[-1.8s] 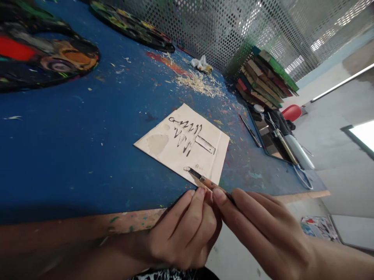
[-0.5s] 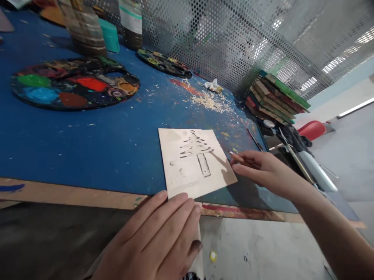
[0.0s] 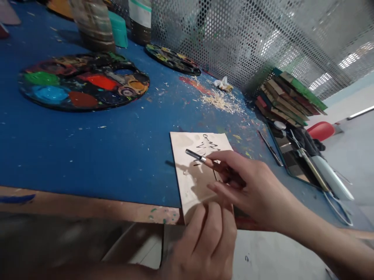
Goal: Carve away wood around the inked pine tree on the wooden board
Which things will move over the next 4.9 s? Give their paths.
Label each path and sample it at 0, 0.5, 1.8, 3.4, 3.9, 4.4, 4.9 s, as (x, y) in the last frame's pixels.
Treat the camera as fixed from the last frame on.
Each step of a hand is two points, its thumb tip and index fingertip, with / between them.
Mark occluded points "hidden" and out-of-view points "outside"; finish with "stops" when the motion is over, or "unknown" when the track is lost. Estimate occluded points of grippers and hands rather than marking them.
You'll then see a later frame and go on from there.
wooden board with inked pine tree: (199, 167) (205, 169) (204, 168) (207, 167) (207, 167) (207, 167) (198, 163)
wood-handled carving gouge: (210, 163) (219, 191) (210, 189) (266, 151) (260, 154) (270, 151) (261, 149)
left hand: (226, 235)/(230, 210) (230, 221)/(232, 205) (226, 223)/(235, 203) unknown
right hand: (215, 183)/(208, 168) (238, 210)/(218, 194) (236, 217)/(211, 189) (259, 158)/(258, 153) (258, 160)/(255, 158) (263, 159)/(261, 163) (257, 162)/(257, 170)

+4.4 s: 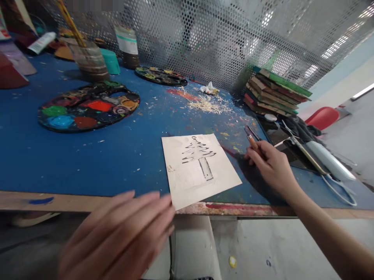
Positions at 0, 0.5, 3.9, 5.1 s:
wooden board with inked pine tree: (197, 165) (188, 163) (180, 162) (181, 161)
wood-handled carving gouge: (253, 143) (237, 142) (226, 196) hidden
left hand: (166, 222)/(175, 209) (192, 219)/(204, 213) (210, 213)/(219, 204) (211, 211)/(219, 203)
right hand: (248, 151)/(248, 155) (235, 154)/(237, 161) (247, 231)/(229, 208) unknown

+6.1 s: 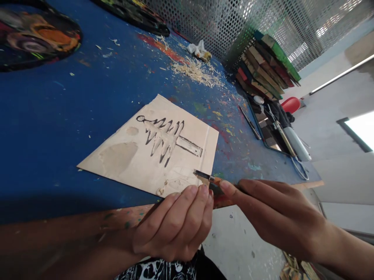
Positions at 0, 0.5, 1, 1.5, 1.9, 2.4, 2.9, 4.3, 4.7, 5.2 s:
wooden board with inked pine tree: (161, 147) (162, 148) (163, 149) (167, 150) (169, 154) (168, 150) (166, 150) (166, 150) (170, 155) (185, 161)
wood-handled carving gouge: (217, 181) (216, 178) (212, 177) (214, 179) (204, 184) (196, 180) (195, 177) (236, 132) (222, 107) (217, 132)
left hand: (199, 213)/(209, 196) (199, 210)/(209, 197) (198, 208)/(211, 197) (204, 203)/(200, 192) (206, 230)/(205, 203) (207, 210)/(207, 190) (208, 212)/(206, 191) (198, 208)/(195, 173) (146, 188)/(125, 113) (160, 195)/(135, 117)
right hand: (242, 207)/(221, 186) (242, 204)/(222, 183) (245, 206)/(221, 184) (236, 197)/(211, 182) (229, 206)/(199, 189) (231, 213)/(204, 188) (221, 214)/(198, 183) (242, 147)/(237, 127) (224, 114)/(219, 110) (209, 147)/(227, 152)

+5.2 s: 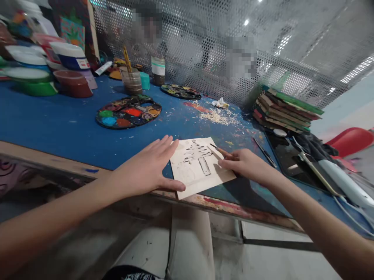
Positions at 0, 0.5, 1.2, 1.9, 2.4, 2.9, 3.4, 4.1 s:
wooden board with inked pine tree: (197, 164) (200, 157) (252, 81) (190, 158) stops
wood-handled carving gouge: (223, 152) (226, 142) (268, 76) (222, 127) (218, 181) (217, 179) (218, 181) (219, 185)
left hand: (182, 187)/(177, 142) (167, 144)/(167, 122) (168, 160)/(167, 140) (194, 211)/(210, 204) (201, 205)/(203, 189) (205, 206)/(203, 192) (198, 202)/(203, 197) (199, 206)/(203, 199)
right hand: (217, 162)/(232, 168) (217, 153)/(224, 163) (255, 87)/(255, 92) (226, 134)/(223, 132) (233, 191)/(219, 184) (234, 189)/(221, 182) (233, 191)/(221, 182) (235, 196)/(226, 188)

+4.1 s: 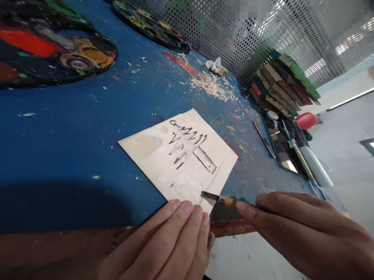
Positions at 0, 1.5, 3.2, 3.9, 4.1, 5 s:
wooden board with inked pine tree: (183, 157) (183, 159) (180, 170) (180, 174) (180, 173) (212, 207)
wood-handled carving gouge: (229, 201) hidden (223, 208) (215, 207) (267, 149) (248, 152)
left hand: (199, 233)/(206, 229) (199, 243)/(210, 232) (162, 227)/(169, 203) (179, 246)/(168, 204) (171, 238)/(163, 208) unknown

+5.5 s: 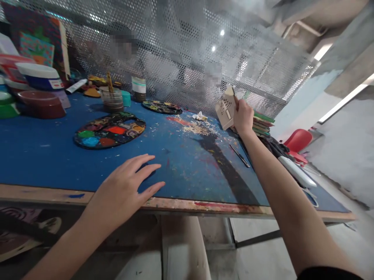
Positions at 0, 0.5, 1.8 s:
wooden board with inked pine tree: (228, 109) (192, 145) (178, 178)
wood-handled carving gouge: (236, 100) (227, 130) (211, 152)
left hand: (164, 184)/(161, 166) (161, 203)/(167, 190) (203, 249)/(206, 231)
right hand: (230, 106)/(233, 104) (212, 135)/(223, 139) (200, 162)/(212, 163)

